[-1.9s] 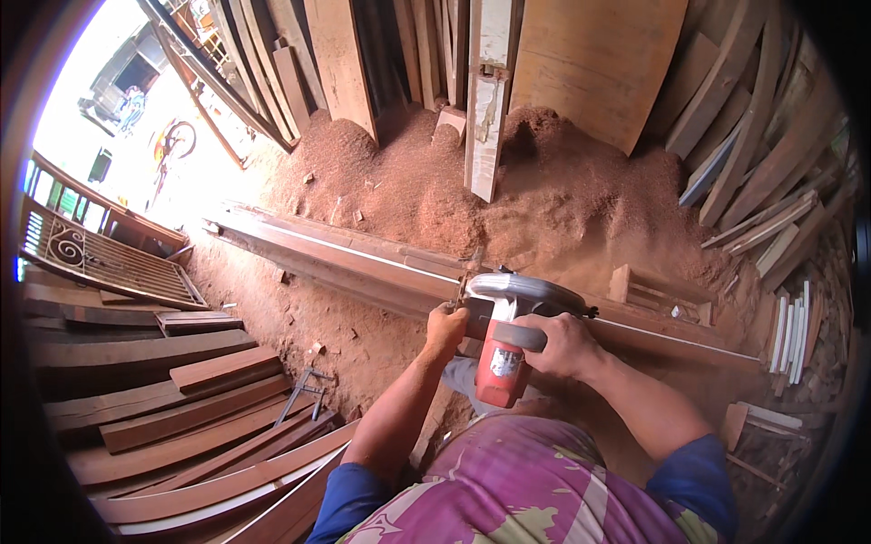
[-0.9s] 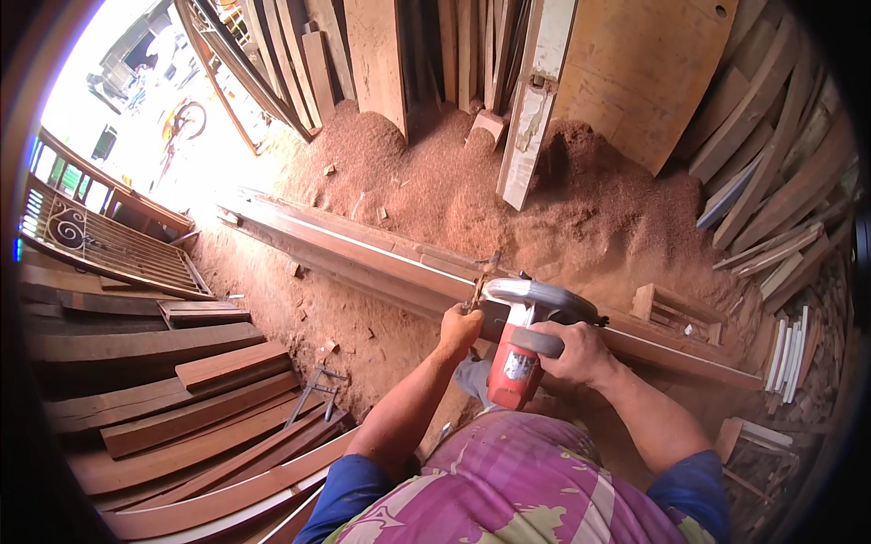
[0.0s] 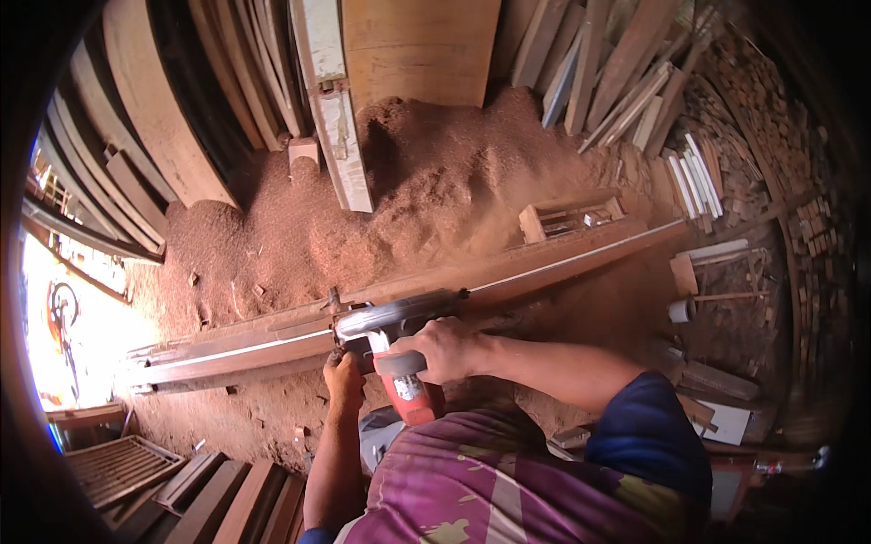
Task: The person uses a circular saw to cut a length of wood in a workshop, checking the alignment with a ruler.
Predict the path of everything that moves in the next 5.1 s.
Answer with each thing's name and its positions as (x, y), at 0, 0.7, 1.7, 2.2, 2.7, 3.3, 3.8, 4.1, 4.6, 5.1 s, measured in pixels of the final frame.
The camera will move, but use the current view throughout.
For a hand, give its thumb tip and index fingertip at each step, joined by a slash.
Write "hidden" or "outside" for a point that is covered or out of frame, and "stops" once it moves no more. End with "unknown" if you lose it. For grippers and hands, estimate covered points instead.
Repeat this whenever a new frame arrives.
red and silver circular saw: (395, 348) (375, 357) (330, 366) (322, 365) (319, 366) (296, 370) (278, 374) (270, 374) (255, 379) (236, 384)
left hand: (351, 355)/(355, 352) (338, 357)/(342, 355) (299, 364)/(298, 368) (290, 366)/(295, 364) (287, 367)/(289, 367) (269, 370)/(274, 370) (255, 373)/(256, 378) (249, 374)/(253, 374) (237, 377)/(242, 376) (217, 380)/(225, 382)
right hand: (421, 373)/(390, 354) (385, 382)/(359, 365) (332, 395)/(314, 374) (331, 393)/(307, 375) (324, 394)/(303, 374) (299, 398)/(278, 379) (275, 403)/(254, 385) (264, 405)/(248, 386) (251, 407)/(236, 388) (227, 412)/(215, 394)

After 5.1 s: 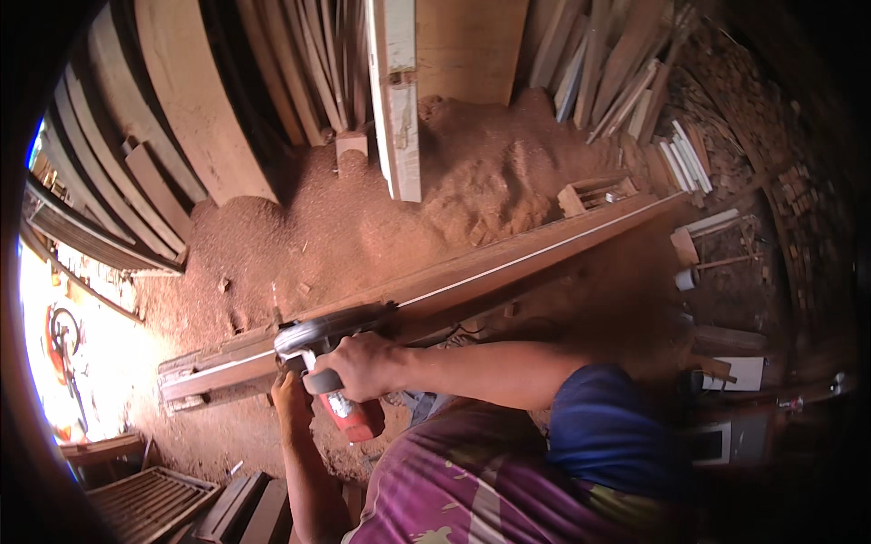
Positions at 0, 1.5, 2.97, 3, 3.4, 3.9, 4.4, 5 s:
red and silver circular saw: (331, 364) (314, 370) (257, 387) (256, 388) (240, 392) (223, 397) (215, 399) (184, 408)
left hand: (295, 371)/(303, 372) (286, 375)/(293, 374) (240, 390)/(242, 392) (239, 390)/(242, 392) (226, 394)/(231, 392) (210, 396)/(215, 401) (203, 401)/(208, 404) (221, 438)/(225, 438)
right hand: (340, 389)/(319, 374) (311, 392)/(290, 376) (252, 412)/(243, 395) (251, 412)/(242, 396) (233, 417)/(232, 405) (216, 424)/(213, 408) (208, 425)/(202, 410) (200, 425)/(193, 409)

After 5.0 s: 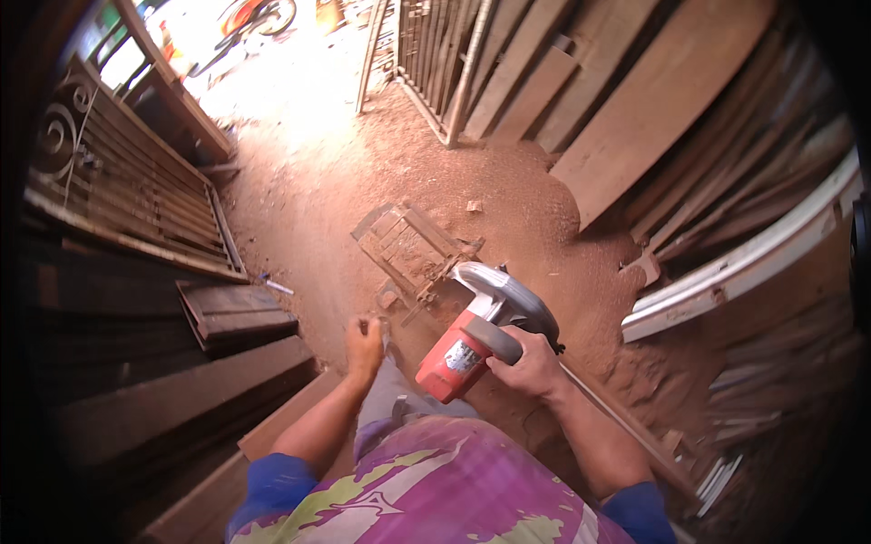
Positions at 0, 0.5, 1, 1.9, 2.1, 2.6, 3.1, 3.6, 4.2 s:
red and silver circular saw: (482, 324) (479, 320) (470, 314) (453, 302) (449, 299) (411, 248) (676, 420) (526, 543) (457, 538)
left hand: (391, 325)/(385, 323) (548, 389)/(565, 378) (555, 381)/(569, 369) (562, 387)/(572, 375) (556, 389)/(560, 382) (549, 382)/(562, 375) (523, 387)/(549, 357) (536, 332)/(522, 320) (608, 368)/(602, 355)
right hand: (491, 361)/(491, 337) (496, 351)/(497, 334) (486, 346)/(489, 332) (467, 332)/(467, 311) (466, 329)/(464, 308) (430, 276)/(435, 253) (667, 463)/(683, 448) outside outside

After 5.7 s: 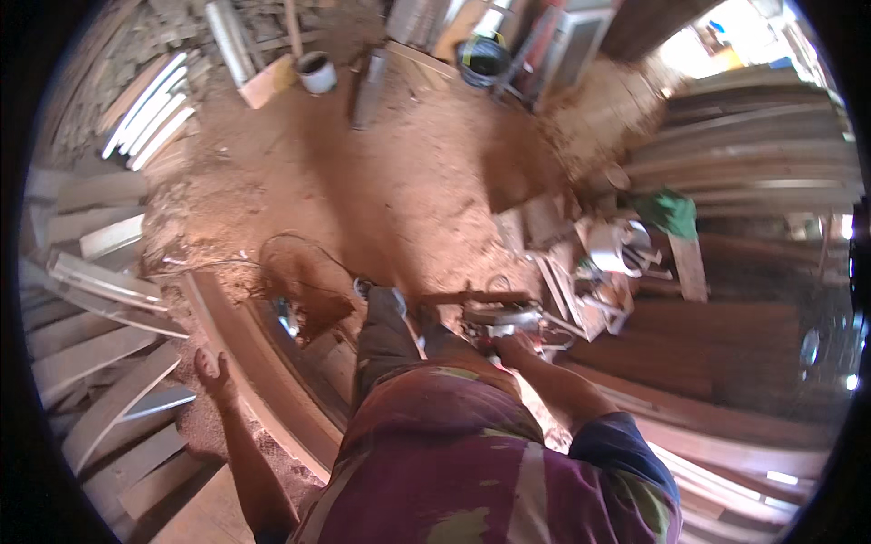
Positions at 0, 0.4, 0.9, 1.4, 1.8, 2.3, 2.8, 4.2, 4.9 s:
red and silver circular saw: (501, 324) (495, 279) (439, 174) (371, 158) (377, 166) (378, 166) hidden hidden hidden
thin white-edged wood strip: (261, 408) (261, 408) (261, 408) (261, 408) (261, 408) (261, 408) (261, 408) (261, 408) (270, 432)
left hand: (222, 352)/(200, 347) (224, 302)/(188, 303) (240, 344)/(208, 345) (249, 363)/(208, 381) (246, 369)/(202, 391) (256, 359)/(215, 370) (251, 300)/(216, 333) (239, 323)/(232, 356) (252, 317)/(240, 355)
right hand: (500, 355)/(495, 347) (482, 309)/(476, 298) (427, 202)/(421, 198) (373, 174)/(372, 176) (392, 178)/(389, 177) (400, 186)/(389, 178) (263, 256)/(263, 255) (207, 290)/(211, 288) (213, 290)/(217, 292)

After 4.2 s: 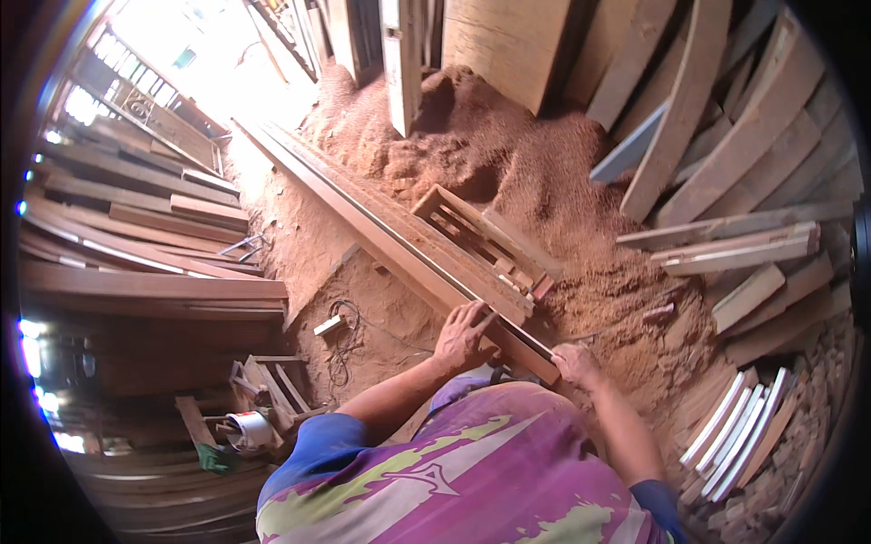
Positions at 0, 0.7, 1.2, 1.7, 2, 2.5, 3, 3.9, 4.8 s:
long wooden plank: (374, 238) (374, 238) (387, 275) (403, 277) (396, 277) (395, 269) (383, 249) (382, 238) (378, 238)
thin white-edged wood strip: (381, 227) (398, 263) (401, 263) (410, 262) (405, 263) (415, 240) (414, 212) (471, 183) (560, 254)
left hand: (495, 349)/(497, 312) (482, 359)/(488, 316) (442, 285)/(407, 283) (446, 282)/(409, 282) (431, 286)/(406, 286) (432, 290)/(407, 287) (434, 292)/(411, 286) (438, 287)/(412, 287) (460, 197)/(473, 206)
right hand: (555, 356)/(554, 357) (546, 360)/(543, 357) (545, 360)/(540, 355) (539, 346)/(540, 350) (536, 347)/(533, 347) (553, 317)/(555, 317) (565, 294)/(570, 298) (605, 276)/(611, 281) (751, 371)/(765, 343)

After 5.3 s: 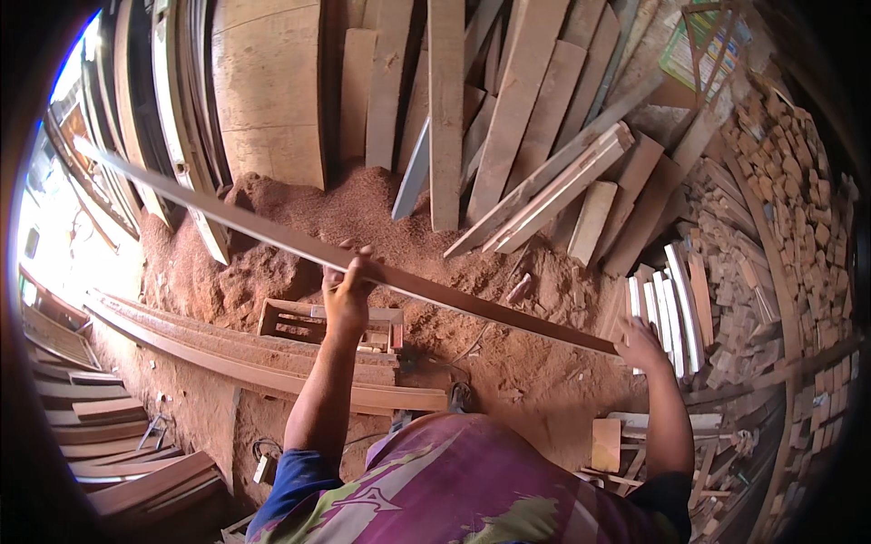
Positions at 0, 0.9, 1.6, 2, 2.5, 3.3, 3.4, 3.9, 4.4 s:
long wooden plank: (238, 371) (238, 371) (238, 371) (238, 371) (300, 398) (273, 380) (269, 385) (212, 384) (170, 358)
thin white-edged wood strip: (365, 269) (585, 37) (547, 51) (502, 105) stops
left hand: (357, 261)/(351, 244) (514, 155)/(500, 112) (380, 528)/(385, 533) (418, 507)/(420, 510) (374, 396)/(379, 398) (361, 493)/(362, 497) (352, 512)/(354, 517) (287, 482)/(296, 484) (195, 384)/(211, 398)
right hand: (620, 344)/(624, 315) outside (510, 50)/(510, 56) (434, 365)/(451, 378) (425, 379)/(427, 403) (511, 361)/(520, 351) (501, 360)/(516, 341) (406, 363)/(438, 347) (337, 340)/(362, 318)

